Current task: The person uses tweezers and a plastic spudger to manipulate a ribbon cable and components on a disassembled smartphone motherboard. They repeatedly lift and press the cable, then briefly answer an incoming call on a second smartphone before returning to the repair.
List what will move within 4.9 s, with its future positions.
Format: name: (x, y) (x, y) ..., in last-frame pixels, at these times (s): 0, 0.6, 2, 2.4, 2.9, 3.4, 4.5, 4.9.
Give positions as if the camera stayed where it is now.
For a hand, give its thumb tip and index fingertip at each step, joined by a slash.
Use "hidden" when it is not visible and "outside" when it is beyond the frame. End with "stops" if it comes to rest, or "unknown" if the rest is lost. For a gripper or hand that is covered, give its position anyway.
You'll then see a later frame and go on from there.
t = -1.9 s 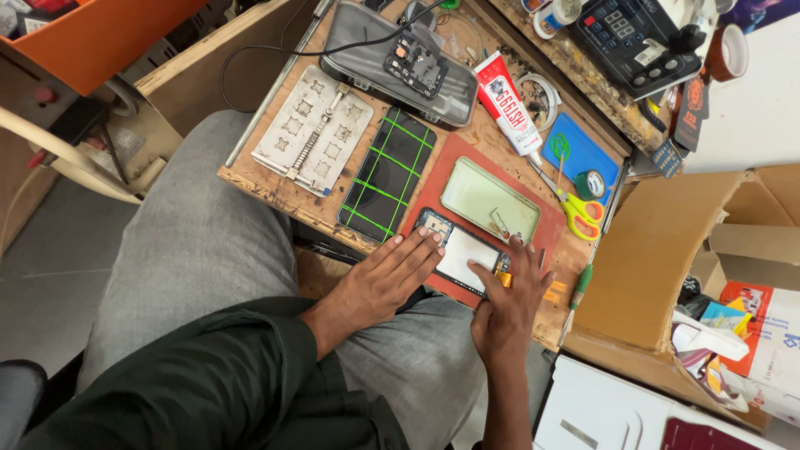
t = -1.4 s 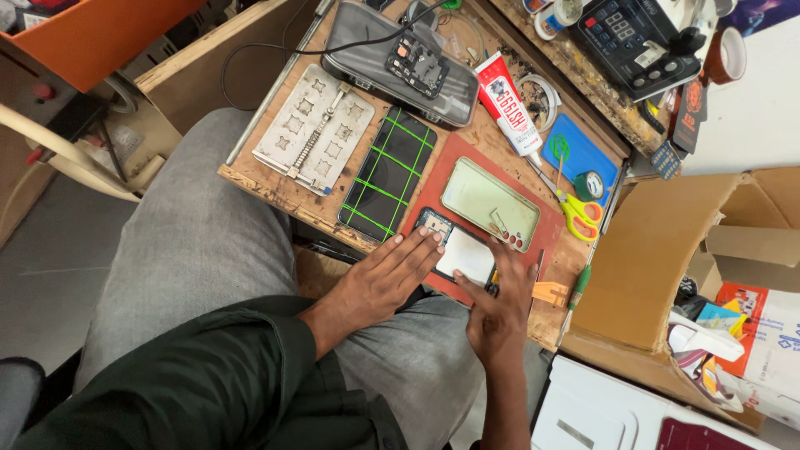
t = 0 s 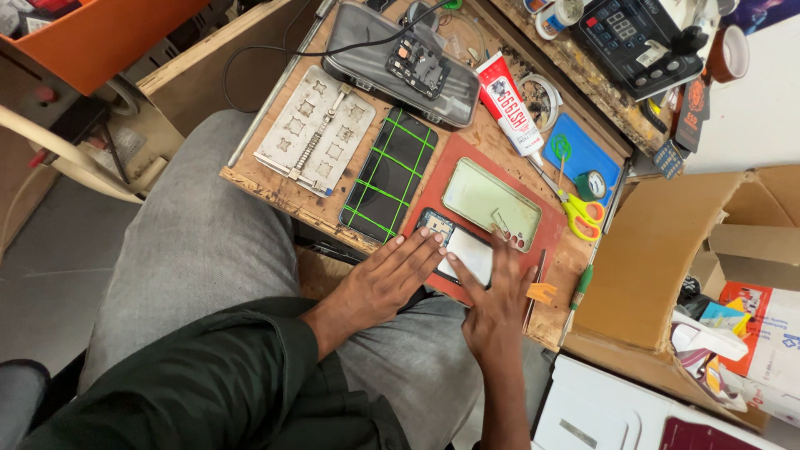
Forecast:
orange and black ribbon cable: (530, 290) (533, 292) (496, 264) stops
left hand: (412, 276)/(439, 245) (408, 277)/(439, 247) (413, 342)/(432, 245) (394, 327)/(423, 243) (405, 318)/(426, 243) (410, 294)/(432, 226) (445, 310)/(455, 245) (438, 304)/(454, 243)
right hand: (488, 299)/(453, 256) (495, 299)/(477, 246) (478, 322)/(470, 324) (457, 334)/(451, 332) (430, 324)/(445, 326) (422, 328)/(429, 317) (507, 294)/(542, 271) (501, 289)/(526, 280)

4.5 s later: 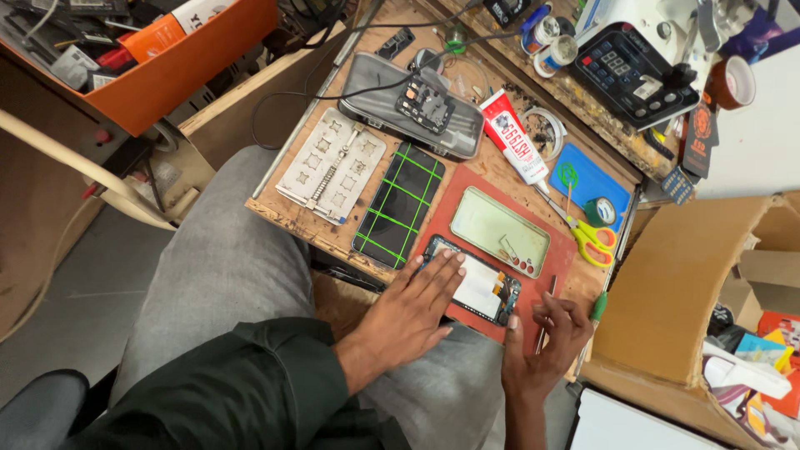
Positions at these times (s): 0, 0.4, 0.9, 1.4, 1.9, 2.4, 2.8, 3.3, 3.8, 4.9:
orange and black ribbon cable: (505, 290) (505, 290) (502, 287) (500, 286) (498, 288) (504, 292) (502, 290) (500, 289) (502, 291) (541, 313)
left hand: (451, 332)/(459, 269) (445, 327)/(458, 267) (437, 321)/(459, 268) (430, 307)/(458, 265) (427, 332)/(453, 277) (430, 325)/(455, 266) (439, 313)/(452, 266) (452, 305)/(451, 269) stops
right hand: (513, 317)/(546, 294) (507, 313)/(532, 304) (498, 311)/(514, 294) (497, 309)/(513, 292) (496, 310)/(512, 292) (495, 310)/(515, 291) (497, 309)/(514, 288) (497, 311)/(512, 289) (497, 310)/(514, 290) (528, 308)/(531, 301)

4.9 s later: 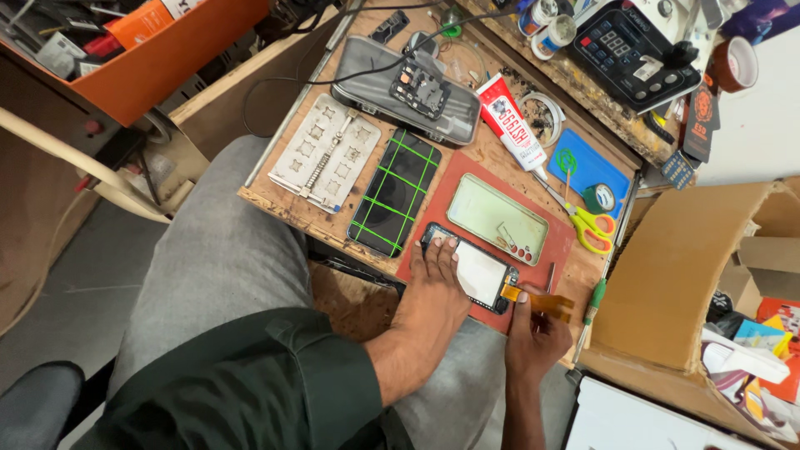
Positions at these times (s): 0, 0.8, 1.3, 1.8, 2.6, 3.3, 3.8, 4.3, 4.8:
orange and black ribbon cable: (538, 300) (534, 298) (482, 272) (478, 271) (476, 270) stops
left hand: (443, 294)/(449, 253) (441, 293)/(448, 254) (436, 298)/(449, 254) (413, 326)/(433, 265) (431, 313)/(439, 264) (425, 323)/(442, 267) (428, 315)/(443, 262) stops
right hand: (525, 295)/(527, 288) (564, 312)/(555, 292) (497, 299)/(506, 283) (499, 297)/(499, 283) (497, 295)/(504, 279) (491, 295)/(489, 282) stops

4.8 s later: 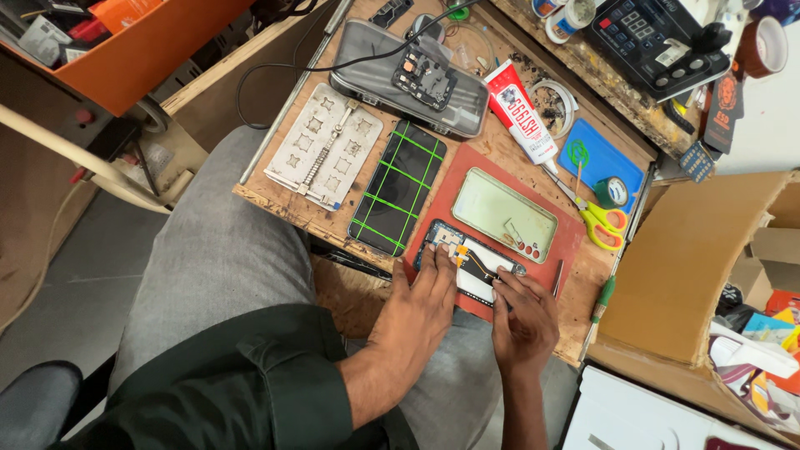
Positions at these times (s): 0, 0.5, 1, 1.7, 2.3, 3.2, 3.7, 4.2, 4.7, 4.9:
left hand: (433, 313)/(448, 260) (437, 315)/(441, 271) (434, 310)/(447, 263) (447, 290)/(455, 254) (440, 292)/(438, 265) (453, 254)/(459, 244) (463, 246)/(469, 240) (463, 254)/(471, 244) (451, 254)/(463, 242) (441, 259)/(447, 253)

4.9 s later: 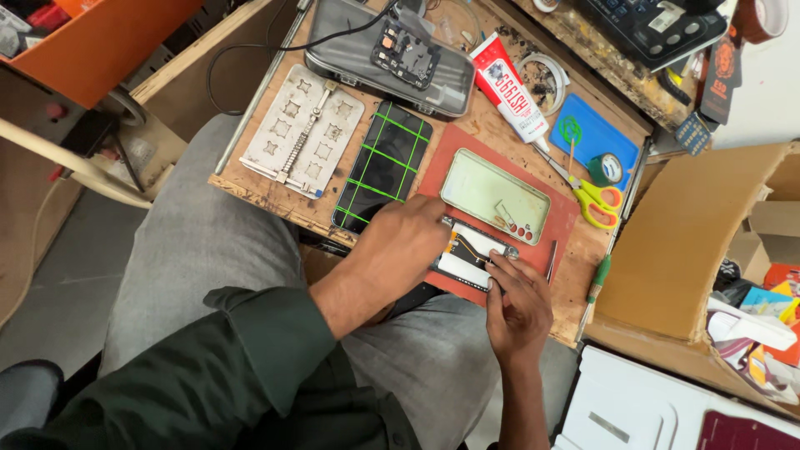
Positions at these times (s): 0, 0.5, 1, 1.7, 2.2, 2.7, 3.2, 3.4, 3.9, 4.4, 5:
left hand: (426, 245)/(432, 238) (438, 251)/(436, 246) (438, 246)/(445, 226) (433, 244)/(446, 223) (445, 237)/(442, 237) (450, 238)/(447, 239) (461, 224)/(456, 225) (469, 228)/(464, 227) (467, 219)/(466, 217) (462, 220)/(465, 215) (457, 217)/(462, 218)

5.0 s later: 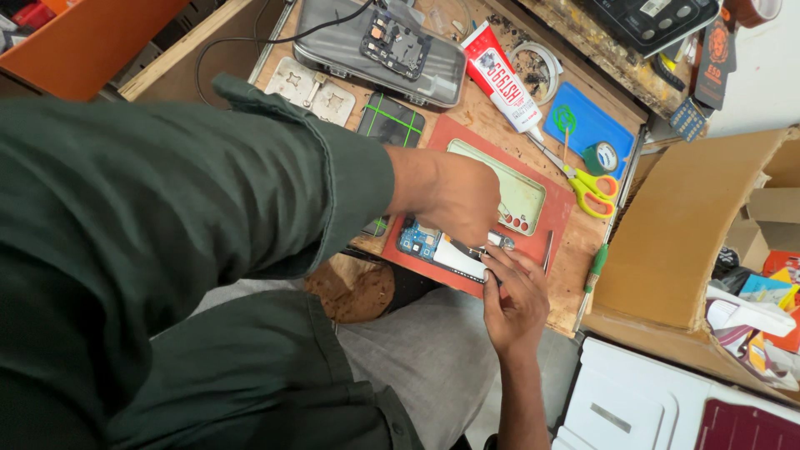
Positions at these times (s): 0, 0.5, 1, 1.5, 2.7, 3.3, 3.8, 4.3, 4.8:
orange and black ribbon cable: (466, 249) (488, 261) (534, 269) (528, 277) (506, 273) (504, 268) stops
left hand: (447, 215)/(452, 216) (515, 243)/(513, 226) (468, 316)/(485, 281) (477, 321)/(493, 280) (468, 267)/(473, 215) (485, 195)/(486, 195) (483, 202)/(481, 200) (485, 210)/(498, 211) (486, 205)/(500, 193)
right hand: (488, 272)/(486, 255) (497, 273)/(524, 249) (507, 275)/(560, 248) (517, 270)/(563, 249) (510, 277)/(511, 257) (509, 276)/(507, 254) stops

